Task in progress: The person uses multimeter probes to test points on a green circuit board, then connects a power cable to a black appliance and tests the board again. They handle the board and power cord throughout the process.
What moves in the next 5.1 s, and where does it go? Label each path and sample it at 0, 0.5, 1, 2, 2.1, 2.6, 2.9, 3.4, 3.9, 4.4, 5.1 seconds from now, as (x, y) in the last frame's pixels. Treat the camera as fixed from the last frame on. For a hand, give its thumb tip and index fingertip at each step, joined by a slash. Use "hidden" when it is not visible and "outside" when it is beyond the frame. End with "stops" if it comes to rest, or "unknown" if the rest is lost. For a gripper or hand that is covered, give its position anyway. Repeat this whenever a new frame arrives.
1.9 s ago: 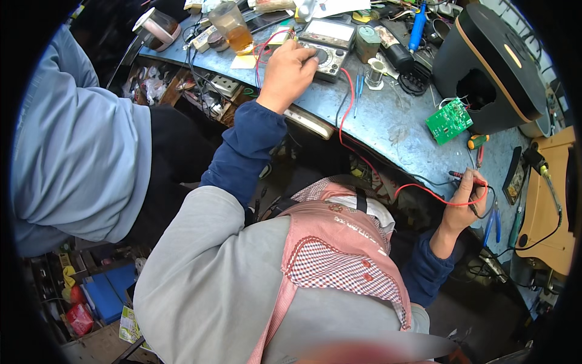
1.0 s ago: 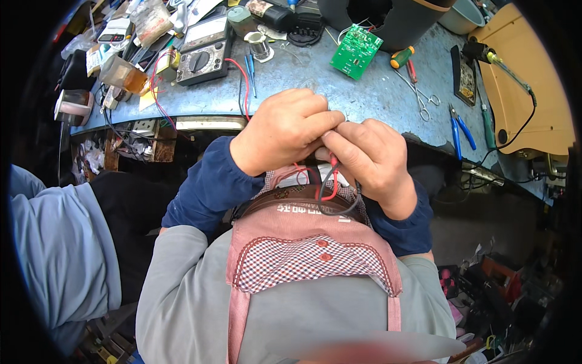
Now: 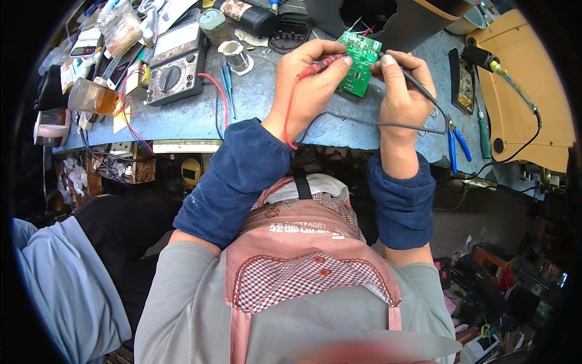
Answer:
red multimeter probe: (320, 66) (329, 68) (328, 67) (335, 69) (329, 65) (331, 67) (330, 66) (339, 65) (330, 66) stops
right hand: (383, 57)/(385, 54) (375, 57)/(376, 56) stops

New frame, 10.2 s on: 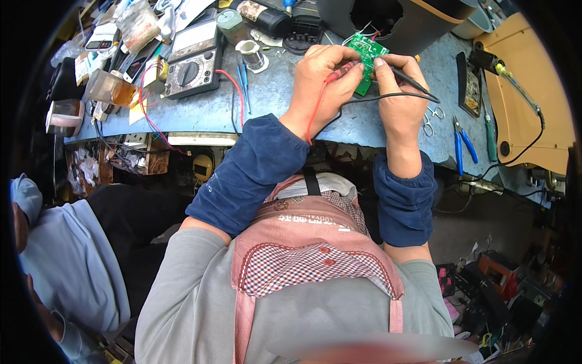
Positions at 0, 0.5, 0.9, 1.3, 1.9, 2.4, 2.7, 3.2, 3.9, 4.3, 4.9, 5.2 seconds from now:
red multimeter probe: (341, 72) (342, 72) (342, 71) (343, 72) (348, 73) (351, 71) (351, 70) (354, 71) (340, 70) stops
black multimeter probe: (408, 80) (410, 81) (416, 82) (413, 81) (415, 84) (415, 83) (416, 83) (419, 86) (409, 82) stops

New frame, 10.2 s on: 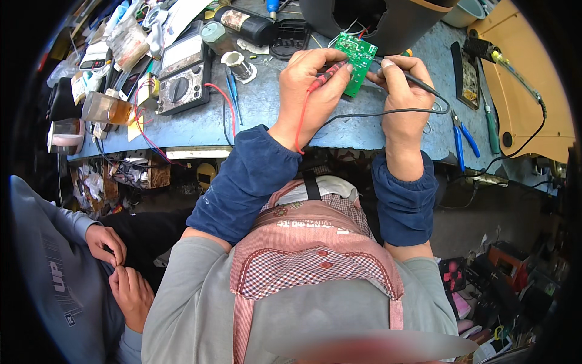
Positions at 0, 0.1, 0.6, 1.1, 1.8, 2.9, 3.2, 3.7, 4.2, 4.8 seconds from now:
red multimeter probe: (326, 76) (326, 77) (325, 78) (321, 78) (306, 70) (322, 74) stops
left hand: (346, 69)/(342, 56) (348, 70)/(343, 60) (348, 71)/(344, 61) (341, 68)/(337, 56) (330, 58)/(326, 50) (346, 67)/(339, 57) stops

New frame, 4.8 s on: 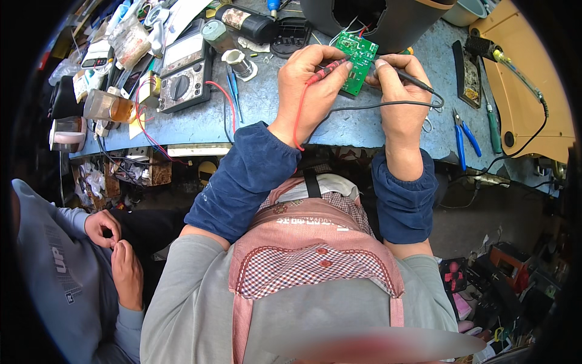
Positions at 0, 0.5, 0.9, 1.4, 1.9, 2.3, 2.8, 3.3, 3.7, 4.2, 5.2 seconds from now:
red multimeter probe: (325, 72) (279, 66) hidden hidden hidden hidden hidden hidden hidden (170, 115) (323, 79)
left hand: (347, 68)/(341, 58) (305, 39)/(301, 33) unknown
right hand: (379, 61)/(379, 59) (380, 60)/(380, 60) (381, 61)/(381, 60) (379, 58)/(377, 57) (378, 59)/(379, 56) (378, 59)/(378, 56) (383, 61)/(382, 58) (384, 61)/(382, 59) (382, 62)/(381, 60) (377, 60)/(377, 60) (387, 73)/(382, 63)

